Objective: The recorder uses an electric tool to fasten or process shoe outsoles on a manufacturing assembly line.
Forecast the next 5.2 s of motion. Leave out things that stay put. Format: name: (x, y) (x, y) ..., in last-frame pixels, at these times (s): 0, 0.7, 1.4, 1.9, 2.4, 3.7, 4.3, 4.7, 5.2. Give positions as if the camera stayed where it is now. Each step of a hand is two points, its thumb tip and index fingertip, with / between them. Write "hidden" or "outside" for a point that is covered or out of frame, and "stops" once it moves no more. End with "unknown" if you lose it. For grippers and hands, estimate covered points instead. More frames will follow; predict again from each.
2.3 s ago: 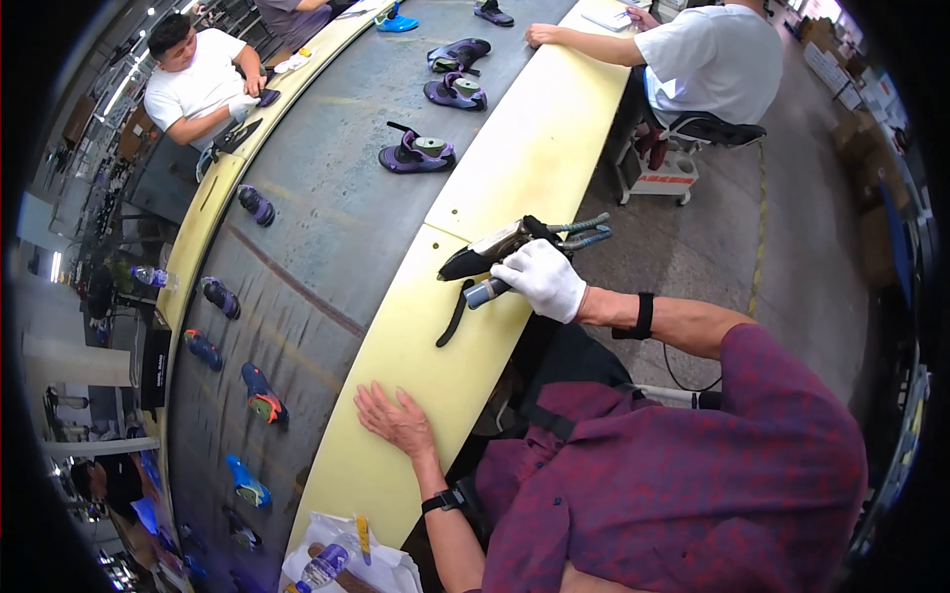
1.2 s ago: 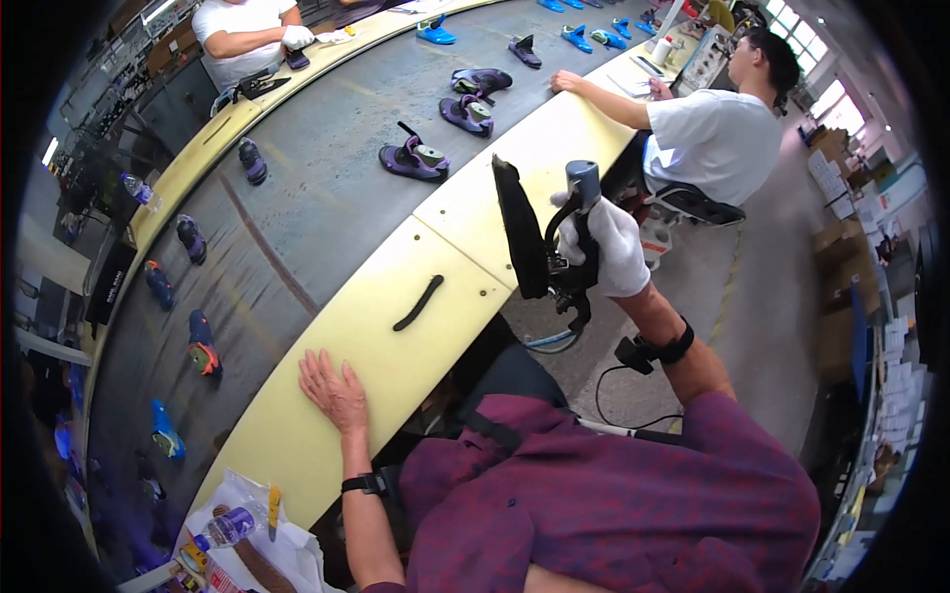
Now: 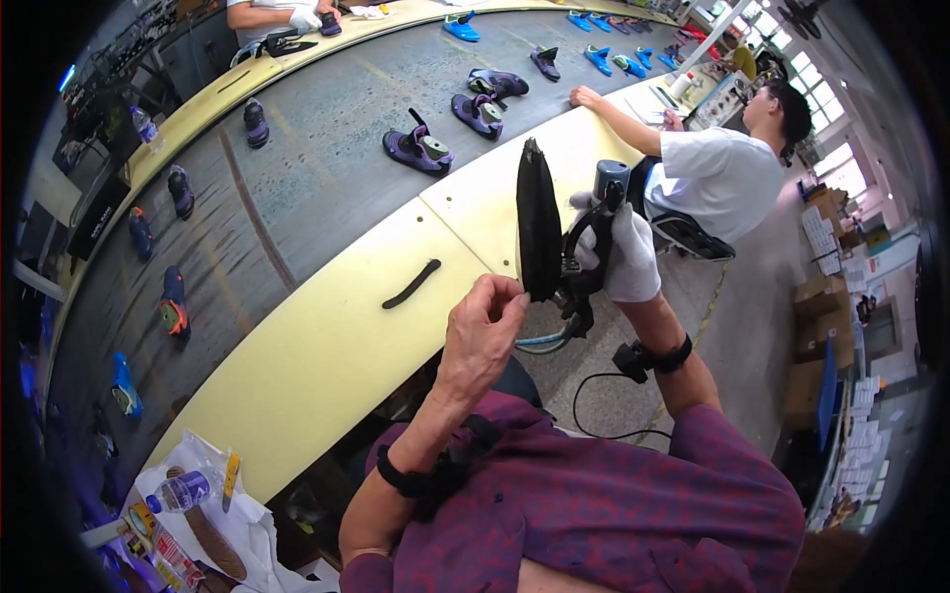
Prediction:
black steam iron with hose: (561, 230) (571, 222) (573, 221) (581, 240) (490, 230) (484, 227) (475, 238) (477, 233) (498, 221)
left hand: (523, 298)/(518, 299) (459, 258)/(462, 255) (519, 263)/(521, 258) (540, 272)/(550, 265) (403, 310)/(405, 308) (458, 220)/(456, 257) (460, 230)/(463, 254) (466, 223)/(471, 249) (483, 199)/(485, 226)
right hand: (635, 203)/(574, 199) (647, 185)/(581, 189) (648, 184)/(581, 190) (646, 196)/(584, 209) (504, 219)/(502, 229) (482, 265)/(487, 235) (494, 218)/(495, 213) (493, 224)/(490, 219) (490, 211)/(489, 207)

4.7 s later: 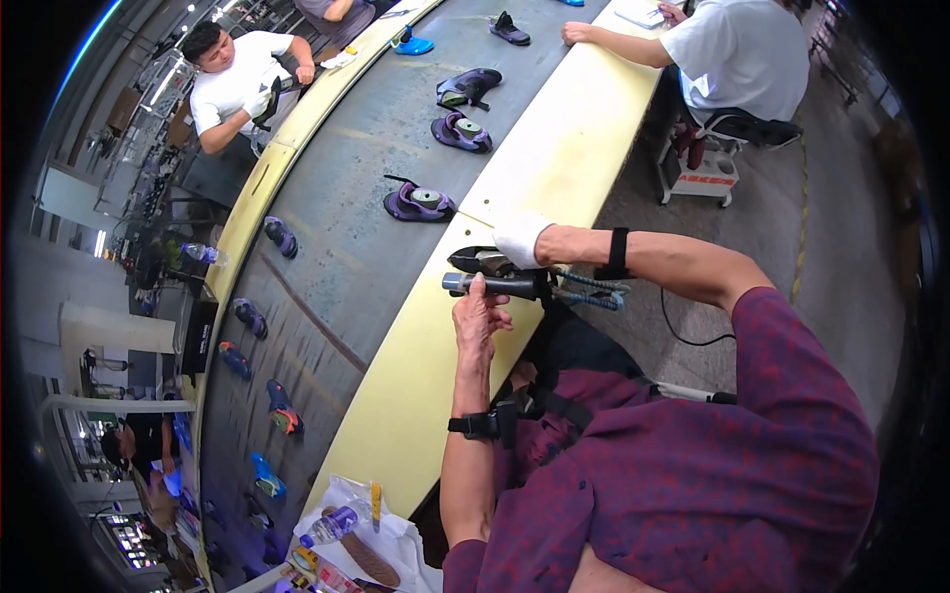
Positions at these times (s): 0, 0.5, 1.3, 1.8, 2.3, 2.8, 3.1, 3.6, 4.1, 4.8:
black steam iron with hose: (497, 273) (513, 252) (539, 187) (524, 176) (525, 178) (529, 177) (529, 166) (540, 179) (536, 180) (517, 184)
left hand: (478, 273)/(498, 291) (486, 240)/(503, 261) (489, 298)/(476, 295) (484, 339)/(474, 322) (473, 371)/(456, 360) (476, 368)/(457, 359) (470, 362)/(453, 350) stops
right hand: (512, 254)/(509, 248) (500, 246)/(502, 239) (533, 179)/(541, 168) (531, 180)/(540, 172) (531, 183)/(539, 172) (537, 183)/(542, 172) (532, 167)/(546, 166) (537, 172)/(546, 159) (537, 169)/(547, 158) (529, 178)/(533, 174)

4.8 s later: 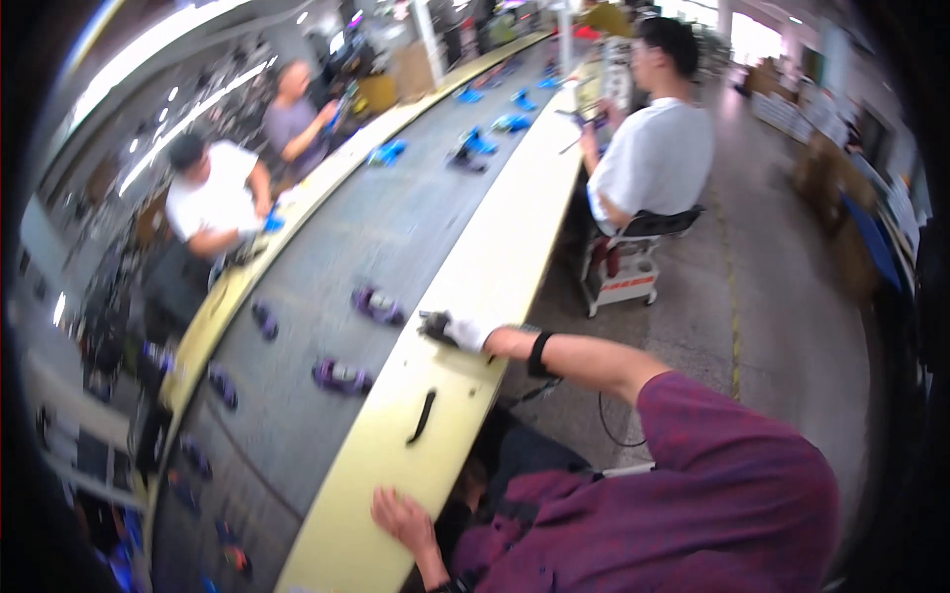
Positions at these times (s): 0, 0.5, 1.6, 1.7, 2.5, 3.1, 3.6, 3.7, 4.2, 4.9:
black steam iron with hose: (442, 328) (448, 320) (451, 321) (449, 320) (453, 322) (457, 316) (479, 316) stops
purple and black shoe: (343, 377) (343, 377) (343, 377) (343, 377) (335, 376) (331, 379) (414, 460) (412, 454) (408, 452) (404, 450)
right hand: (453, 321)/(457, 317) (458, 322)/(462, 313) (460, 322)/(464, 313) (459, 321)/(465, 313) (464, 324)/(469, 313) (463, 322)/(468, 311) (422, 436)/(402, 430) (426, 442)/(410, 436) (439, 442)/(416, 433) (442, 442)/(417, 443)

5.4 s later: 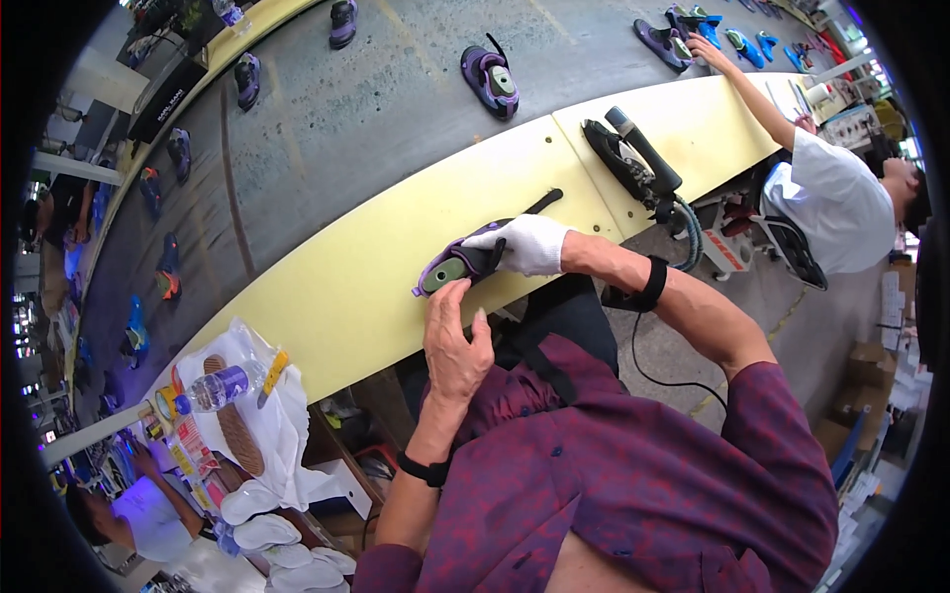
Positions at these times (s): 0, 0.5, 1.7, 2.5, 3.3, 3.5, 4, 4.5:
black steam iron with hose: (631, 160) (631, 160) (631, 160) (631, 160) (631, 160) (631, 160) (635, 145) (509, 202)
purple and black shoe: (463, 262) (469, 260) (483, 255) (476, 271) (492, 250) (488, 259) (489, 242) (487, 258)
left hand: (479, 313)/(467, 282) (475, 321)/(487, 296) (467, 268)/(457, 245) (482, 289)/(462, 265) (473, 274)/(454, 234) (485, 275)/(463, 245) (467, 253)/(457, 247) (477, 277)/(458, 251)
right hand: (499, 260)/(464, 246) (491, 274)/(482, 248) (501, 252)/(484, 243) (453, 252)/(457, 253) (453, 226)/(456, 219) (456, 221)/(456, 213) (618, 135)/(628, 134) (502, 226)/(505, 204)

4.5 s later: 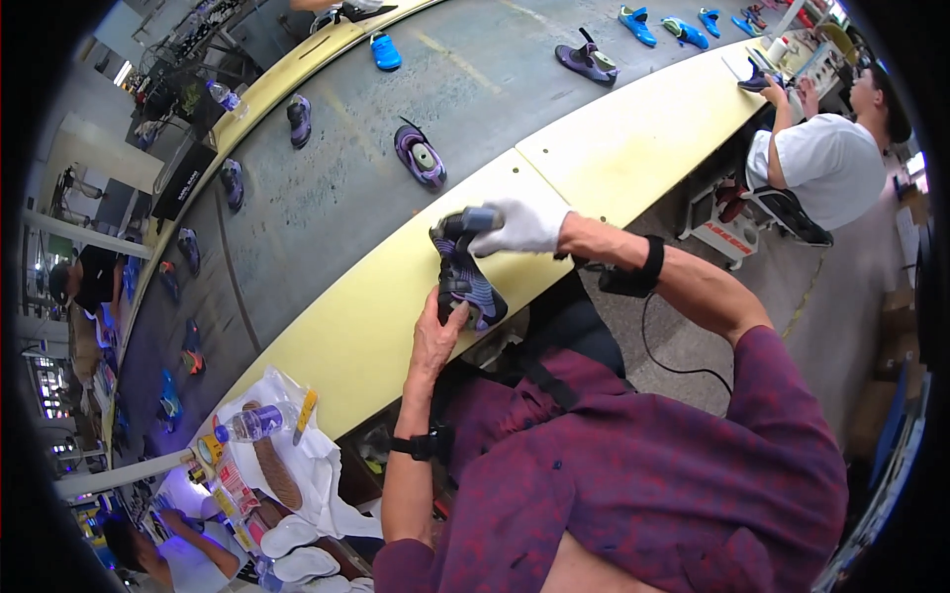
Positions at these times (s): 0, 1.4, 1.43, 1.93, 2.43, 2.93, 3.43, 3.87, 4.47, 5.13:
black steam iron with hose: (472, 227) (527, 228) (537, 222) (601, 238) (560, 233) (533, 241) (518, 248) (573, 157) (600, 163) (605, 164)
purple and black shoe: (468, 283) (485, 254) (489, 250) (527, 249) (529, 251) (507, 251) (495, 243) (448, 238) (433, 218) (397, 238)
left hand: (467, 304)/(448, 285) (482, 296)/(450, 267) (484, 291)/(453, 259) (486, 281)/(498, 238) (506, 292)/(492, 245) (487, 295)/(472, 248) (477, 297)/(464, 241) (436, 282)/(394, 254) (508, 259)/(451, 228) (388, 263)/(369, 261)
right hand: (472, 250)/(475, 232) (526, 253)/(529, 236) (538, 249)/(542, 233) (604, 264)/(611, 254) (567, 272)/(579, 250) (546, 274)/(553, 255) (533, 277)/(537, 257) (568, 160)/(577, 151) (575, 148)/(587, 144) (583, 148)/(593, 143)

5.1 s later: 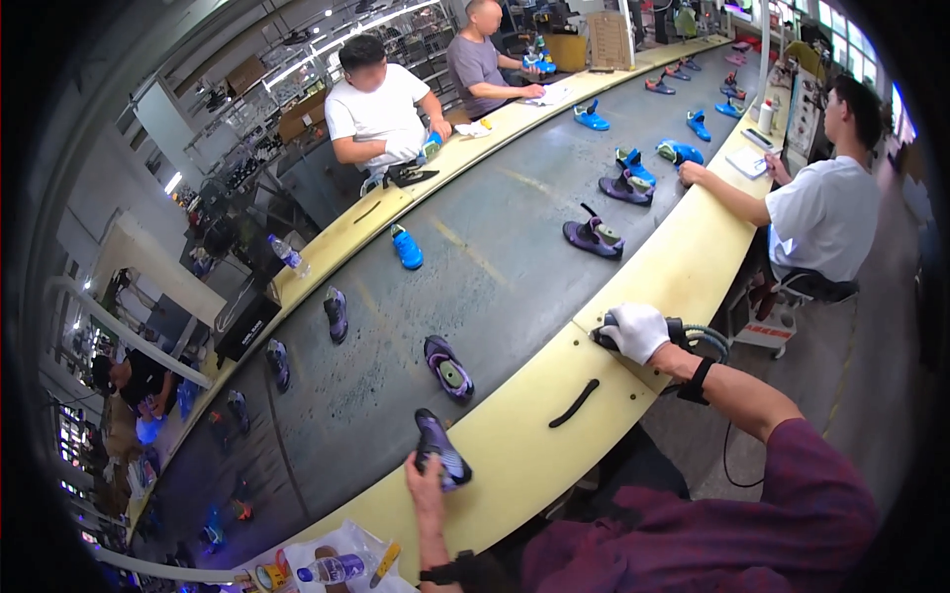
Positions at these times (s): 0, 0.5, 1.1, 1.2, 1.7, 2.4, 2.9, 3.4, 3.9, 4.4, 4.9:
purple and black shoe: (439, 449) (369, 408) (353, 431) (350, 435) (350, 435) (350, 435) (350, 435) (350, 435) (350, 435) (350, 435) hidden
purple and black shoe: (448, 369) (448, 369) (453, 373) (467, 382) (556, 441) (542, 449) (546, 448) (545, 460) (532, 462) (525, 463) (556, 465)
left hand: (436, 455)/(419, 449) (372, 429)/(347, 422) (436, 379)/(428, 381) (452, 390)/(451, 384) (509, 450)/(505, 434) (506, 429)/(513, 424) (554, 470)/(542, 459) (556, 481)/(554, 473) (529, 460)/(512, 441) (524, 458)/(509, 443) (541, 464)/(524, 448)
right hand: (607, 329)/(616, 320) (605, 332)/(612, 322) (598, 334)/(611, 323) (606, 332)/(619, 321) (552, 434)/(543, 425) (544, 439)/(533, 435) (540, 438)/(535, 434) (543, 455)/(529, 441) (537, 458)/(526, 437) (533, 456)/(521, 444) (535, 443)/(532, 442)

